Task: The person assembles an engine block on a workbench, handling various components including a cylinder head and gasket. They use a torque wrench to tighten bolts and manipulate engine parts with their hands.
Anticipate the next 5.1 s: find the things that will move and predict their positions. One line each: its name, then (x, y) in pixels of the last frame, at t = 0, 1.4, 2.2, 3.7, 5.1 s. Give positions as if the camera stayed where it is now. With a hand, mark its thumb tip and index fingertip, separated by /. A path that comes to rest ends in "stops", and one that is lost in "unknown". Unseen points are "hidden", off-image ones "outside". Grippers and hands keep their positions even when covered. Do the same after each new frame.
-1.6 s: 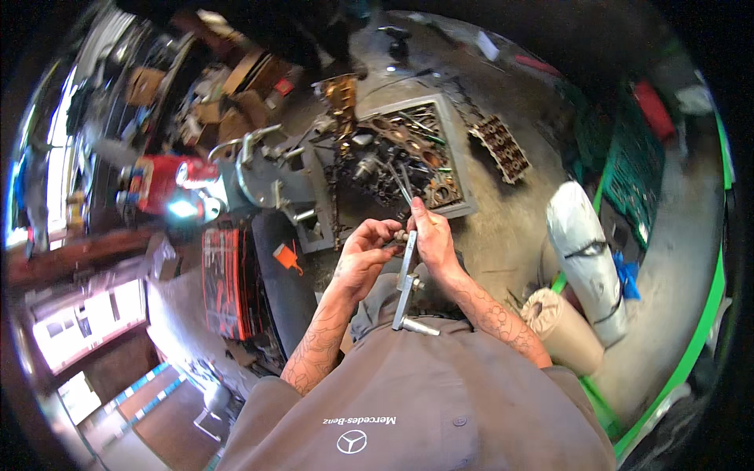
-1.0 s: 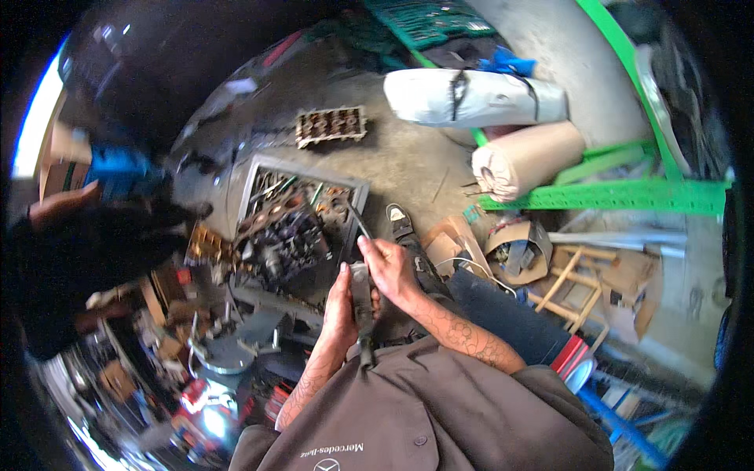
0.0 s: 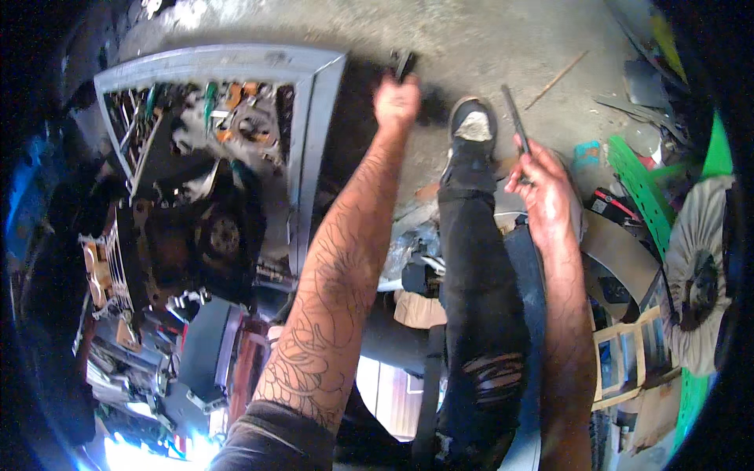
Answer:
long dark bolts: (516, 120) (154, 397) (154, 402) (149, 406) (150, 406)
left hand: (416, 74)/(402, 70) (175, 407)/(176, 401) (175, 412)/(172, 404) (170, 407)/(177, 402) (180, 407)/(181, 402)
right hand: (526, 158)/(516, 143) (167, 407)/(173, 399) (166, 409)/(168, 401) (162, 410)/(159, 402) (163, 411)/(160, 403)

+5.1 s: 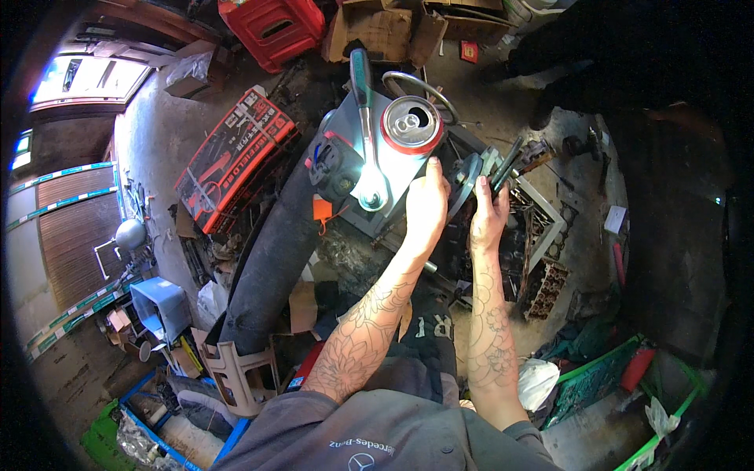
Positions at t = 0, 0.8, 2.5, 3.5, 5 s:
long dark bolts: (507, 166) (503, 166) (490, 162) (500, 162) (495, 169)
left hand: (437, 161)/(447, 187) (465, 166)/(461, 173) (466, 156)/(452, 170) (468, 158)/(458, 162) (471, 172)/(464, 169)

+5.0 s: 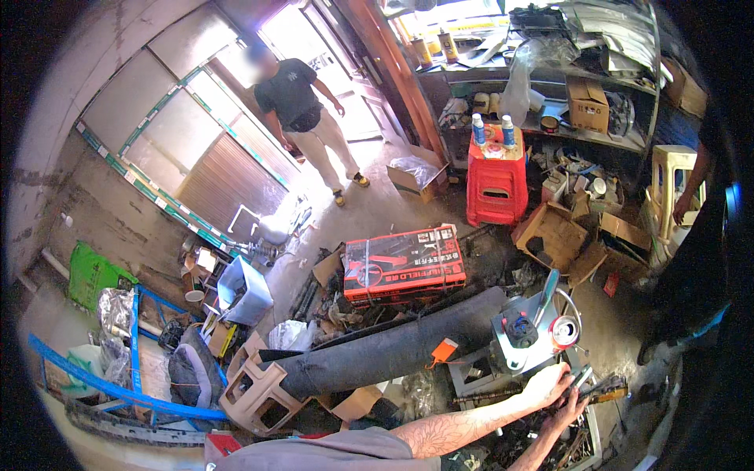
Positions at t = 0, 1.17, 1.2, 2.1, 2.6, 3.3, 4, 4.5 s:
long dark bolts: (582, 384) hidden hidden outside outside outside outside outside
metal mounting arm with block and peg: (578, 378) outside outside outside outside outside outside outside
left hand: (570, 376)/(566, 373) outside outside outside outside outside outside outside
right hand: (577, 389)/(583, 384) outside outside outside outside outside outside outside

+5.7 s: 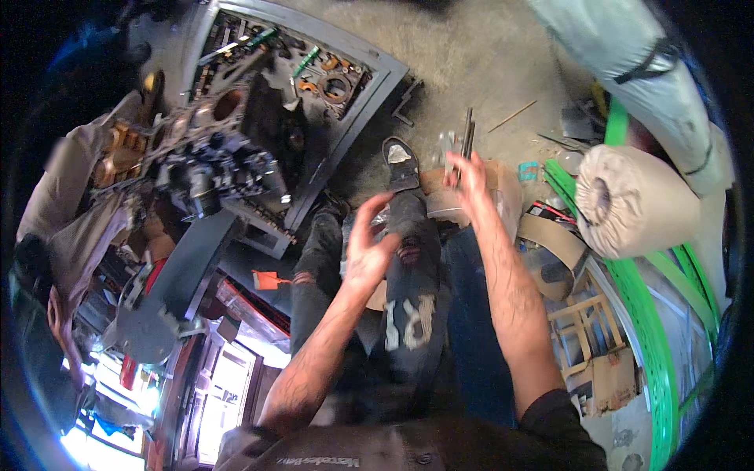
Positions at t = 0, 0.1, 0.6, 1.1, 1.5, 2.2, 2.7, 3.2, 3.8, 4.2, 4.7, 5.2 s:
long dark bolts: (465, 141) (467, 119) (457, 125) hidden hidden hidden hidden hidden hidden hidden hidden hidden
metal mounting arm with block and peg: (451, 147) (451, 130) (448, 108) stops
left hand: (395, 239)/(389, 197) (363, 241)/(360, 212) (302, 246)/(303, 235) (242, 311)/(245, 305) (177, 273)/(173, 255) (163, 251)/(159, 243) (156, 270)/(153, 257) (160, 267)/(156, 251) (151, 262)/(150, 251) (160, 263)/(159, 250) (154, 258)/(152, 248) (150, 260)/(154, 252)
right hand: (450, 153)/(457, 156) (455, 124)/(458, 128) (453, 118)/(458, 120) (355, 225)/(356, 224) (144, 269)/(148, 258) (151, 256)/(164, 251) (150, 264)/(157, 256) (149, 257)/(165, 254) (150, 259)/(160, 256) (149, 265)/(160, 259) (147, 265)/(147, 252) (146, 269)/(143, 257)

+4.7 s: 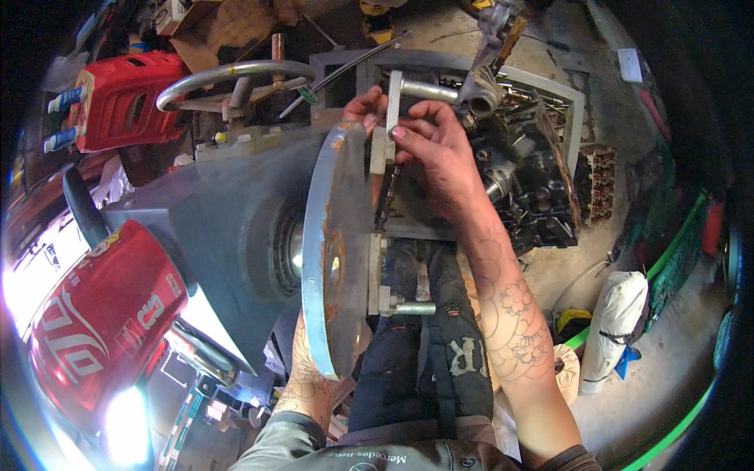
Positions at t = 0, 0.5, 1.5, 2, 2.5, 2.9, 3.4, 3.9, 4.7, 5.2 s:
metal mounting arm with block and peg: (392, 118) (399, 112) (382, 133) (394, 148) stops
engine block with timing cover: (524, 174) (524, 174) (524, 174) (524, 174) (524, 174) (524, 174) (500, 165) (504, 170) (513, 172) (514, 191)
left hand: (361, 113)/(382, 105) (366, 111)/(393, 119) (355, 146)/(380, 153) (357, 248)/(376, 249) (394, 280)/(399, 287) (452, 266)/(451, 272) (523, 100)/(493, 86) (513, 98)/(481, 96) (524, 110)/(505, 114) (506, 126)/(493, 134)
right hand: (398, 129)/(407, 114) (401, 136)/(409, 112) (390, 161)/(390, 138) (547, 158)/(549, 149) (577, 279)/(578, 276) (502, 349)/(499, 348) (566, 203)/(558, 202) (558, 193)/(548, 191) (567, 194)/(554, 195) (566, 208)/(554, 208)

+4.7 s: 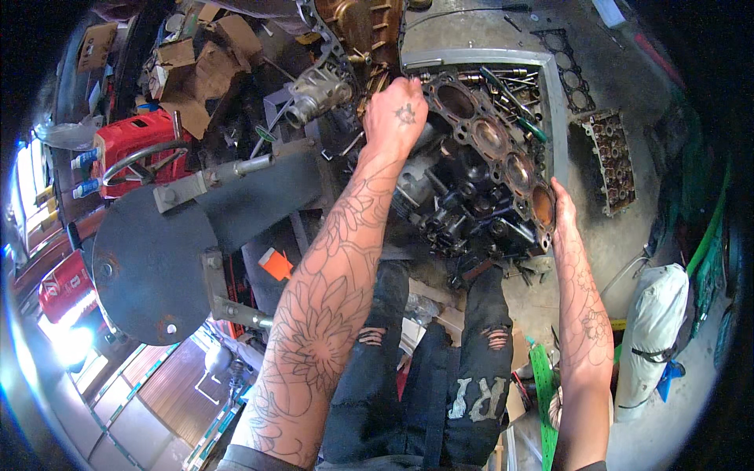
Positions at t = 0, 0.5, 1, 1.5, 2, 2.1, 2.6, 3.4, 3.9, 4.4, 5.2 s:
engine block with timing cover: (477, 165) (478, 187) (473, 206) (436, 229) (427, 230) (427, 232) (419, 213) (440, 222) (464, 237) (433, 253) (445, 256)
left hand: (418, 81)/(408, 96) (394, 108)/(387, 123) (384, 128)/(376, 141) (382, 141)/(371, 154) (410, 134)/(378, 159) (414, 148)/(380, 164) (373, 133)/(345, 151) (415, 140)/(380, 146) (435, 161)/(399, 171) (385, 188)/(350, 201) (347, 49)/(323, 54)
right hand: (554, 177)/(541, 182) (551, 195)/(539, 198) (541, 222)/(526, 220) (507, 261)/(505, 259) (495, 269)/(496, 269) (494, 270)/(494, 269) (507, 233)/(506, 232) (514, 253)/(514, 252) (539, 266)/(542, 263) (516, 287)/(521, 286) (521, 287)/(525, 287)

